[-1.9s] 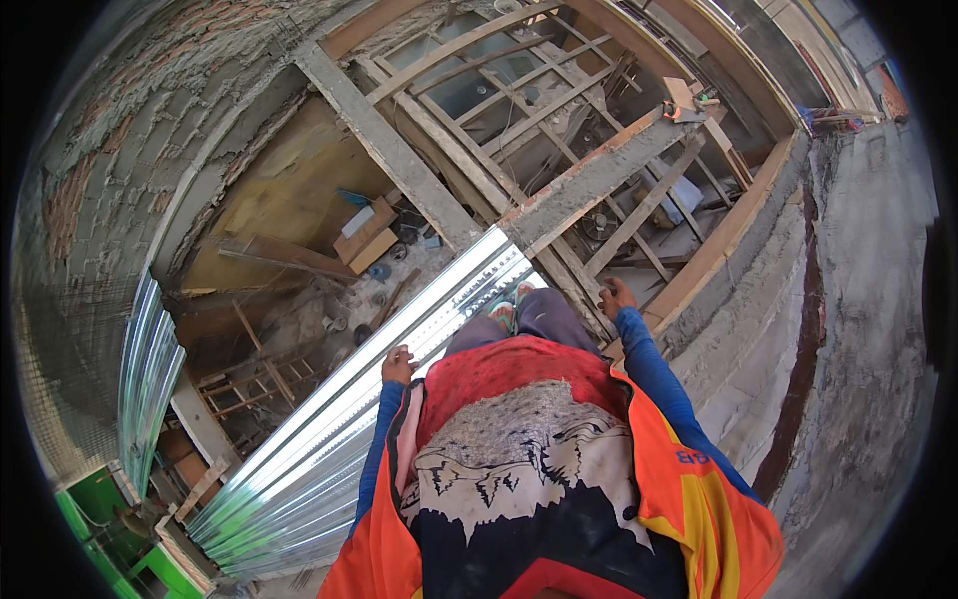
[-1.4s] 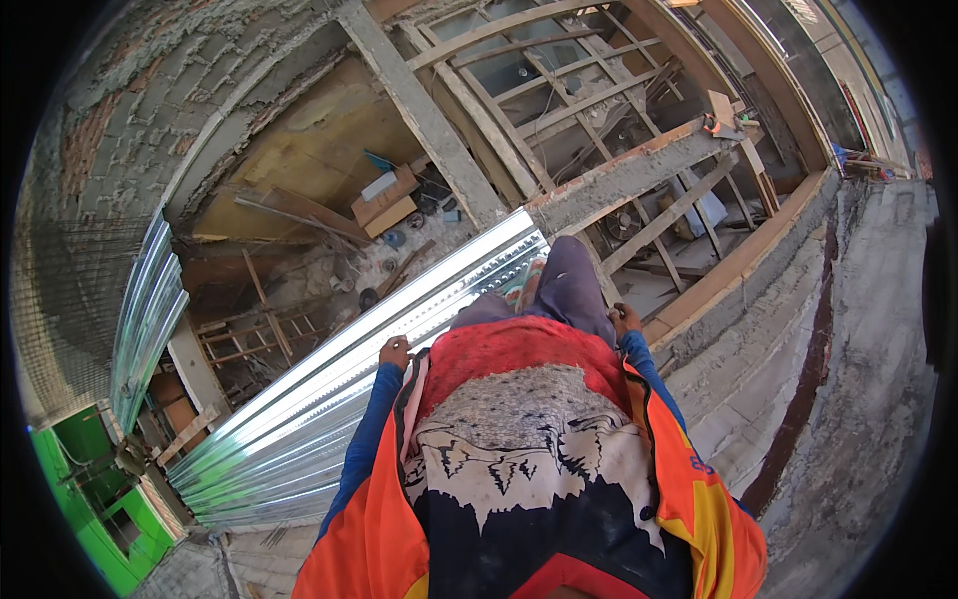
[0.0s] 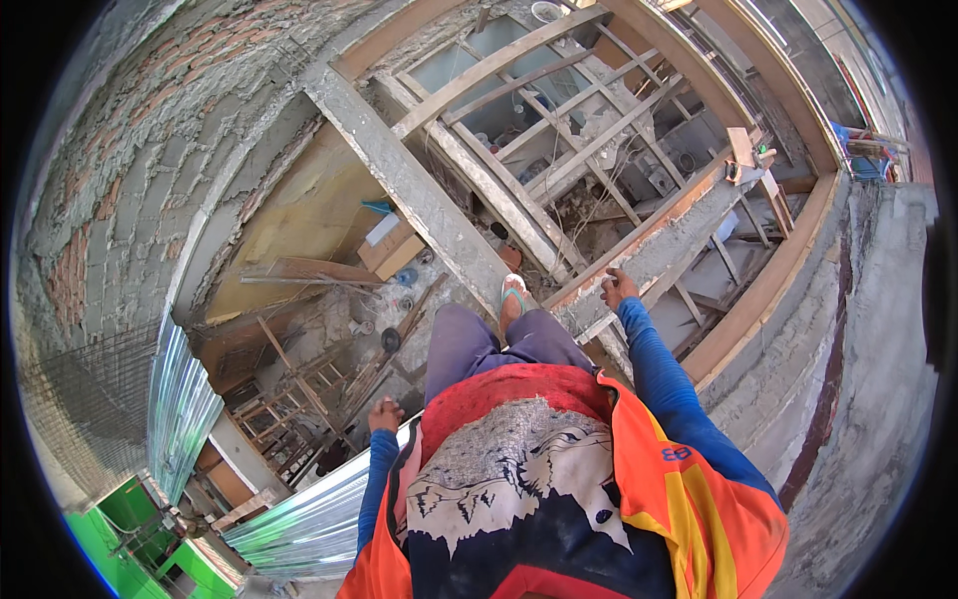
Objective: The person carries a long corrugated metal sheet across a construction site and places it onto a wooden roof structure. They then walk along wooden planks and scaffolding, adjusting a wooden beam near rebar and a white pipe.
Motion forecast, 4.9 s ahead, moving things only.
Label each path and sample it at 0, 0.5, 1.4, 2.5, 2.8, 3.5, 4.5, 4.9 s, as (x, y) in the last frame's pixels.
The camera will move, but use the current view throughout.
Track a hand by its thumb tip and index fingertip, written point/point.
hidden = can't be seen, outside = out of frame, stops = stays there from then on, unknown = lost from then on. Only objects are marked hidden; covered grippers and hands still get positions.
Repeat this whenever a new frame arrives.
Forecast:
left hand: (388, 399)/(392, 397) (373, 329)/(377, 330) (319, 235)/(320, 237) (452, 182)/(450, 184) (505, 145)/(503, 147) (555, 52)/(552, 53) (578, 35)/(576, 39) (580, 42)/(579, 45)
right hand: (604, 283)/(605, 271) (590, 289)/(593, 281) (557, 199)/(559, 193) (614, 238)/(619, 237) (613, 244)/(616, 246) (666, 153)/(668, 152) (647, 19)/(649, 20) outside/(619, 9)

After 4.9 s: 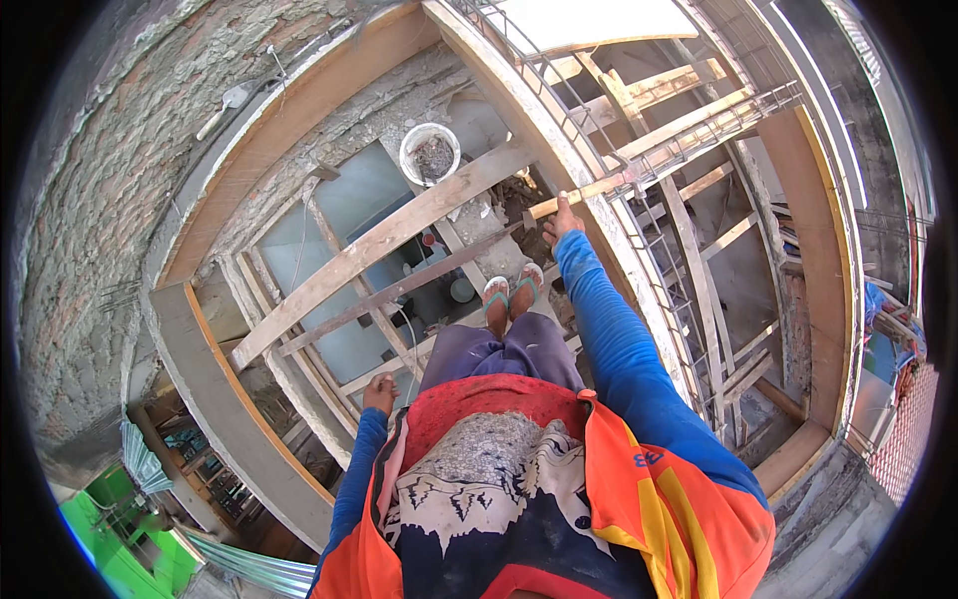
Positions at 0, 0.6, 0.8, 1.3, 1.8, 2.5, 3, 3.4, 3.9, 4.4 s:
claw hammer with wooden handle: (585, 192) (619, 191) (636, 168) (640, 114) (575, 49) (537, 88) (537, 99) (540, 89) stops
left hand: (389, 376)/(391, 374) (410, 338)/(412, 336) (414, 342)/(415, 333) (395, 196)/(395, 197) (404, 35)/(406, 38) (469, 42)/(464, 23) (462, 52)/(464, 30) (458, 41)/(457, 27) (417, 17)/(409, 8) (429, 10)/outside
right hand: (561, 193)/(556, 212) (584, 198)/(584, 200) (595, 196)/(595, 194) (621, 141)/(620, 147) (570, 89)/(580, 98) (536, 121)/(548, 128) (545, 132)/(556, 130) (711, 36)/(728, 35) outside outside

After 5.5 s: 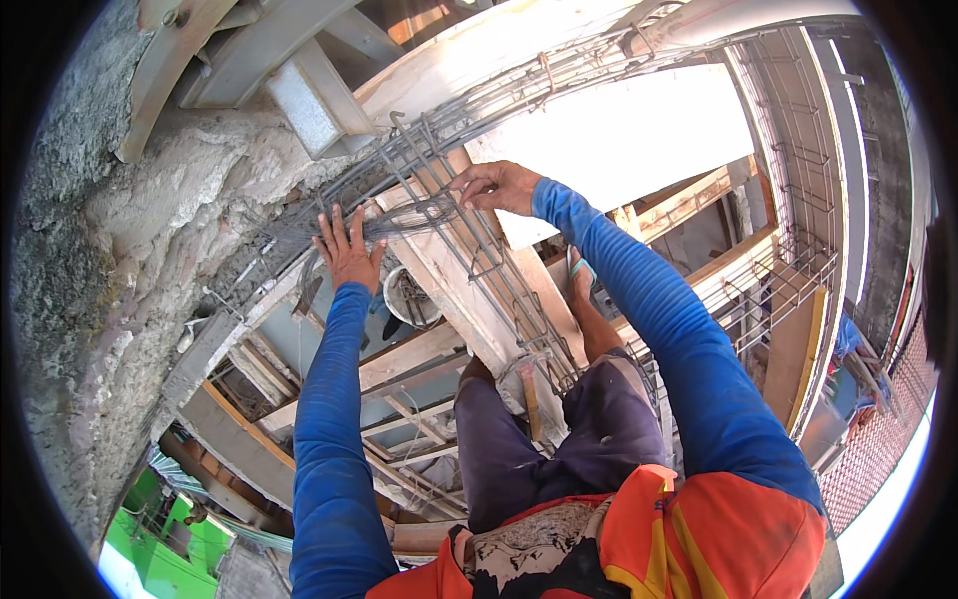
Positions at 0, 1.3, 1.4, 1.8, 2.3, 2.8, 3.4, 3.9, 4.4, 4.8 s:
thin tie wire: (427, 205) (510, 162) (553, 154) (616, 213) (708, 325) (796, 253) (813, 254) (814, 212) (785, 255) (826, 265)
right hand: (475, 203)/(456, 189) (574, 139)/(575, 133) (688, 126)/(686, 126) (894, 308)/(890, 289) (705, 392)/(718, 370) (842, 330)/(819, 337) (781, 374)/(756, 379) (772, 398)/(758, 403) (790, 378)/(775, 381) (838, 394)/(827, 389)

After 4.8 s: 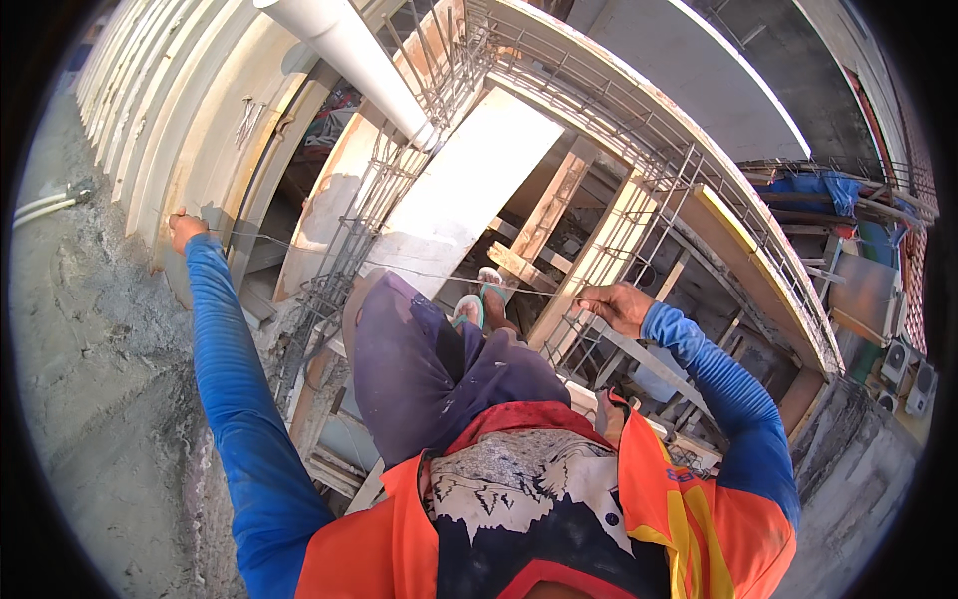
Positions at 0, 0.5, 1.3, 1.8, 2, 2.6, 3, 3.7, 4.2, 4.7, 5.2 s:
thin tie wire: (389, 267) (457, 211) (512, 88) (451, 174) (432, 206) (472, 210) (478, 218) (479, 248) (520, 297) (566, 266) (588, 332)
left hand: (175, 217)/(184, 205) (218, 185)/(228, 177) (294, 100)/(309, 101) (299, 243)/(308, 231) (349, 329)/(354, 315) (506, 377)/(498, 371) (494, 399)/(491, 390) (527, 386)/(519, 380) (614, 400)/(605, 401) (622, 446)/(612, 446) (686, 414)/(679, 414)
right hand: (583, 303)/(575, 305) (690, 274)/(687, 275) (701, 152)/(706, 164) (661, 114)/(666, 122) (604, 63)/(609, 68) (550, 46)/(551, 49) (522, 48)/(526, 50) (453, 85)/(460, 85) (443, 112)/(451, 109) (506, 99)/(505, 91) (439, 172)/(444, 156)

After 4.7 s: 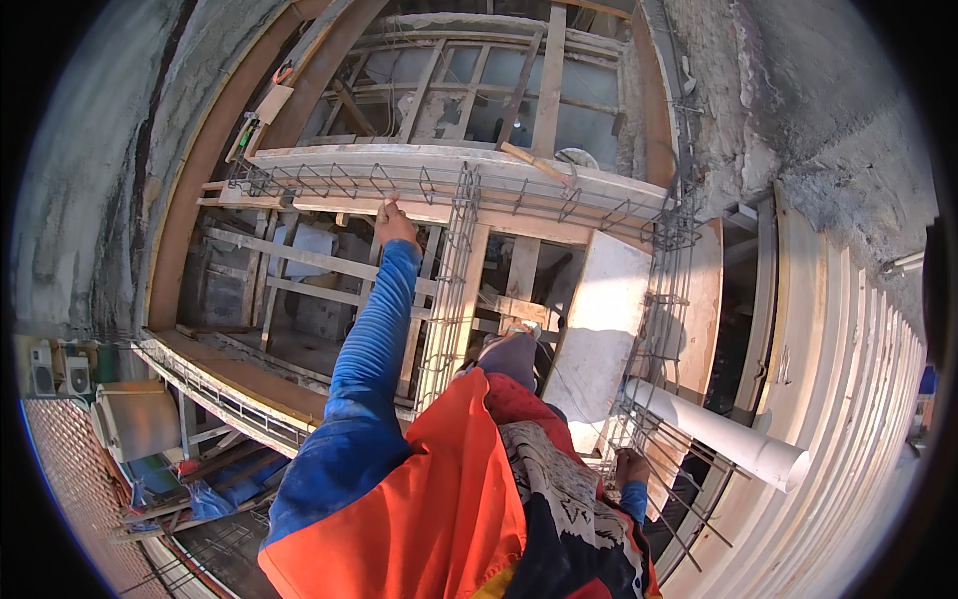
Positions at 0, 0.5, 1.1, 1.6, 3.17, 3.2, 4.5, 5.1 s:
thin tie wire: (539, 352) (522, 315) (444, 324) (417, 268) hidden hidden hidden hidden
small sledgehammer with wooden handle: (254, 139) (254, 139) (254, 139) (254, 139) (254, 139) (254, 139) (230, 123) (293, 130)
left hand: (390, 201)/(399, 196) (320, 254)/(329, 251) (264, 306)/(268, 296) (256, 303)/(268, 287) (235, 173)/(226, 171) (236, 171)/(227, 168) (230, 154)/(224, 163) (296, 140)/(299, 143)
right hand: (621, 452)/(620, 458) (704, 396)/(695, 404) (684, 323)/(677, 324) (751, 282)/(748, 273) (330, 153)/(332, 148) stops

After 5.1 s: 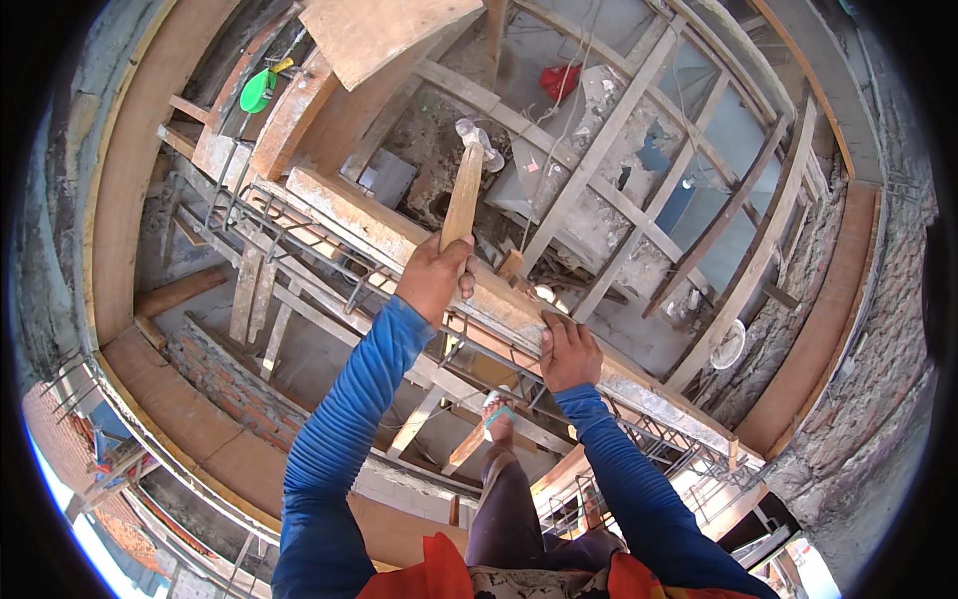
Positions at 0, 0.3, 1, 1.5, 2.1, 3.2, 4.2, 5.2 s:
small sledgehammer with wooden handle: (465, 187) (478, 189) (473, 202) (470, 196) (444, 162) hidden hidden hidden
left hand: (469, 241)/(474, 247) (495, 201)/(498, 200) (488, 204)/(495, 203) (484, 196)/(489, 196) (494, 180)/(476, 186) (512, 338)/(518, 316) (555, 346)/(547, 320) (569, 516)/(560, 504)
right hand: (549, 333)/(549, 313) (549, 334)/(549, 315) (550, 334)/(549, 315) (551, 331)/(550, 315) (545, 330)/(544, 315) (551, 328)/(552, 314) (648, 399)/(673, 379) (640, 512)/(659, 498)

